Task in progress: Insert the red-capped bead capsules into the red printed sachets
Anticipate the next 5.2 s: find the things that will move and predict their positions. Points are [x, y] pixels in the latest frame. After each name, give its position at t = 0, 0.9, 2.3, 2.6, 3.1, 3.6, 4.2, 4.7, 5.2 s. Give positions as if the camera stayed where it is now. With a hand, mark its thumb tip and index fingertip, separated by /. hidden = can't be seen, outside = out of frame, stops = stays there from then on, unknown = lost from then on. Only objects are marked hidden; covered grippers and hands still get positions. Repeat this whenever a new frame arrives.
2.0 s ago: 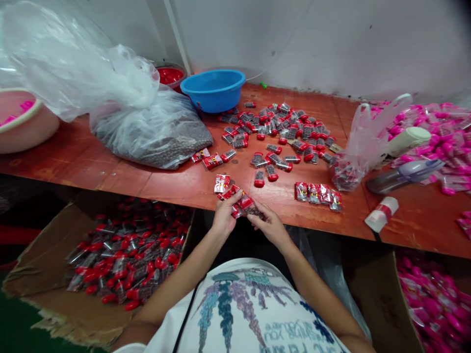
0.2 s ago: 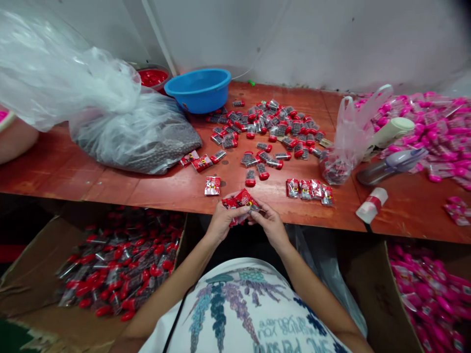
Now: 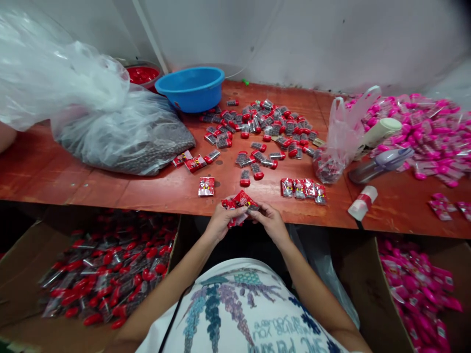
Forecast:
bunch of red printed sachets: [237, 206] [218, 202] [214, 201] [218, 202] [221, 204] [219, 201] [223, 201] [226, 204] [234, 208]
red-capped bead capsule: [245, 178] [243, 176] [235, 206] [234, 204] [242, 206] [245, 207] [248, 208] [244, 205] [249, 205]
left hand: [246, 208]/[242, 199] [226, 196]/[219, 189] [227, 200]/[220, 195] [229, 201]/[224, 198] [233, 203]/[227, 199] [234, 205]/[223, 192] [236, 206]/[228, 199] [238, 209]/[230, 193] [243, 208]/[236, 196]
right hand: [252, 212]/[249, 203] [243, 187]/[235, 180] [240, 208]/[236, 200] [236, 212]/[233, 198] [240, 211]/[243, 203] [241, 212]/[241, 205] [242, 212]/[242, 204] [242, 213]/[243, 196] [248, 210]/[248, 200]

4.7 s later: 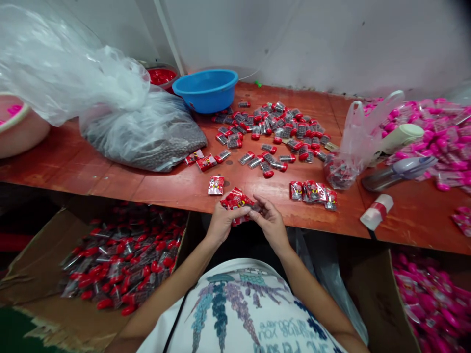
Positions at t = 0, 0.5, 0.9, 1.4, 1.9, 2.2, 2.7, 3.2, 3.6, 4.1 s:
bunch of red printed sachets: [236, 203] [244, 208] [242, 207] [234, 202] [225, 203] [225, 208] [230, 208] [233, 206] stops
red-capped bead capsule: [253, 206] [259, 206] [308, 191] hidden hidden hidden hidden hidden hidden hidden
red-capped bead capsule: [266, 170] [266, 170] [266, 170] [266, 170] [258, 188] [252, 200] [249, 203] [246, 209] [248, 209] [251, 209]
left hand: [248, 209]/[240, 193] [252, 209]/[246, 196] [249, 205]/[244, 192] [241, 198]/[236, 191] [230, 196]/[226, 194] [229, 194]/[226, 195] [234, 195]/[232, 196] [238, 196]/[234, 197] [242, 200]/[234, 192] [244, 201]/[238, 199]
right hand: [252, 213]/[253, 197] [257, 210]/[257, 200] [298, 194]/[303, 185] [250, 198]/[242, 189] unknown

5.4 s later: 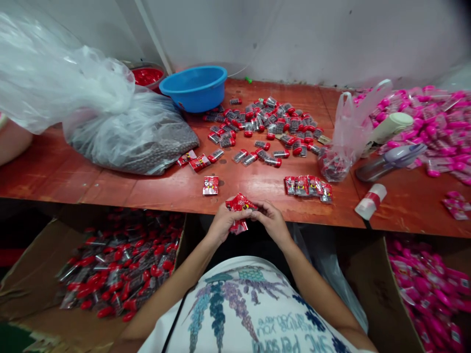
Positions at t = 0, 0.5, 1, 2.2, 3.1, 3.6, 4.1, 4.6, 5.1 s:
bunch of red printed sachets: [238, 210] [236, 205] [220, 199] [209, 202] [214, 198] [214, 196] [212, 199] [211, 199] [209, 194]
red-capped bead capsule: [251, 206] [280, 186] stops
red-capped bead capsule: [250, 159] [250, 159] [250, 159] [239, 184] [236, 198] [240, 202] [238, 205] [237, 206] [234, 203]
left hand: [252, 212]/[246, 203] [243, 201]/[235, 189] [225, 189]/[220, 186] [212, 187]/[213, 191] [220, 191]/[217, 189] [228, 199]/[220, 188] [227, 200]/[216, 186] [225, 201]/[214, 186] [222, 201]/[218, 192]
right hand: [252, 213]/[249, 203] [260, 201]/[261, 190] [241, 178]/[236, 173] [238, 191]/[237, 177] [237, 207]/[233, 191] [239, 210]/[236, 197] [240, 213]/[235, 199] [240, 214]/[233, 199] [237, 209]/[233, 196]

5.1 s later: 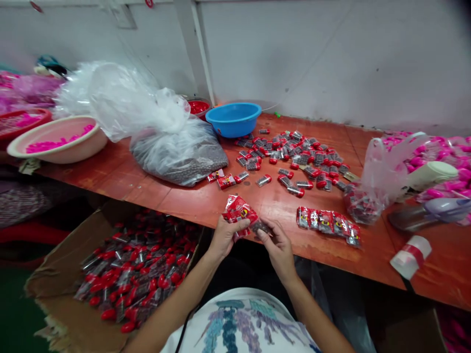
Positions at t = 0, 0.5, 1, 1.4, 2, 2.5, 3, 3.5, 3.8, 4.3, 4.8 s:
bunch of red printed sachets: [238, 213] [237, 214] [238, 214] [239, 213] [242, 214] [244, 213] [244, 213] [251, 218] [254, 219] [257, 228] [248, 217]
red-capped bead capsule: [258, 226] [259, 225] [257, 225] [259, 225] [262, 224] [264, 223] [263, 219] [268, 221] [269, 221] [319, 219] hidden
left hand: [250, 221]/[246, 212] [247, 222]/[241, 212] [248, 218]/[243, 207] [248, 217]/[243, 210] [255, 223]/[250, 212] [259, 224]/[254, 215] [256, 219]/[253, 209] [265, 224]/[261, 211] [267, 224]/[264, 215] [263, 220]/[262, 212] [255, 212]/[249, 207]
right hand: [262, 232]/[260, 219] [262, 232]/[256, 216] [256, 232]/[255, 214] [258, 232]/[256, 216] [262, 231]/[262, 214] [263, 228]/[264, 214] [260, 226]/[266, 210] [265, 233]/[265, 210] [265, 232]/[268, 212] [308, 222]/[311, 214] [261, 212]/[258, 205]

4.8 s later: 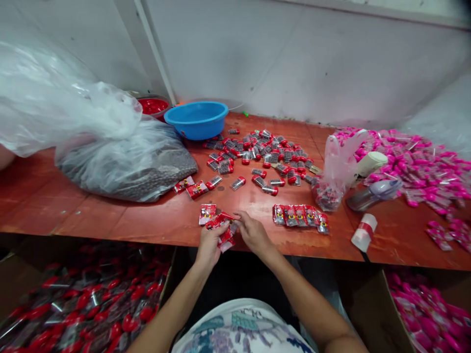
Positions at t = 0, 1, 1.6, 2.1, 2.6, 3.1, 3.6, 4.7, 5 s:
bunch of red printed sachets: [224, 229] [221, 229] [230, 227] [232, 229] [233, 229] [226, 236] [233, 233] stops
red-capped bead capsule: [238, 182] [246, 222] [244, 234] [246, 235] [248, 236] [250, 230] [253, 239] stops
left hand: [231, 223]/[225, 218] [224, 215]/[222, 214] [236, 221]/[229, 217] [242, 230]/[232, 216] [245, 233]/[235, 221] [236, 233]/[229, 218] [244, 234]/[236, 237] [250, 238]/[244, 234] [250, 239]/[243, 236]
right hand: [238, 221]/[233, 213] [245, 231]/[246, 212] [249, 237]/[244, 220] [252, 245]/[245, 224] [253, 247]/[247, 225] [259, 238]/[253, 224] [258, 245]/[250, 231] [255, 246]/[257, 233] [255, 243]/[257, 232]

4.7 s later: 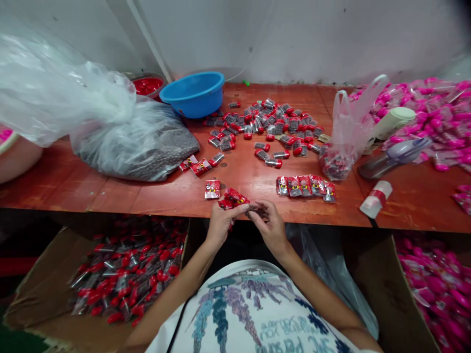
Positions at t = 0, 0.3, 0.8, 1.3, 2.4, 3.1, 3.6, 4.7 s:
bunch of red printed sachets: [233, 203] [234, 202] [234, 204] [243, 203] [230, 198] [220, 200] [225, 198] [218, 194]
red-capped bead capsule: [262, 155] [262, 155] [262, 155] [262, 155] [262, 155] [245, 174] [244, 187] [242, 196]
left hand: [247, 206]/[242, 202] [247, 207]/[241, 204] [247, 205]/[240, 204] [255, 207]/[250, 207] [234, 190]/[232, 187] [221, 188]/[222, 186] [227, 188]/[225, 187] [230, 193]/[222, 191]
right hand: [253, 213]/[255, 202] [253, 210]/[255, 201] [251, 212]/[251, 197] [259, 207]/[256, 197] [240, 187]/[233, 182] [249, 179]/[247, 172] [249, 194]/[248, 186] [246, 202]/[244, 192]

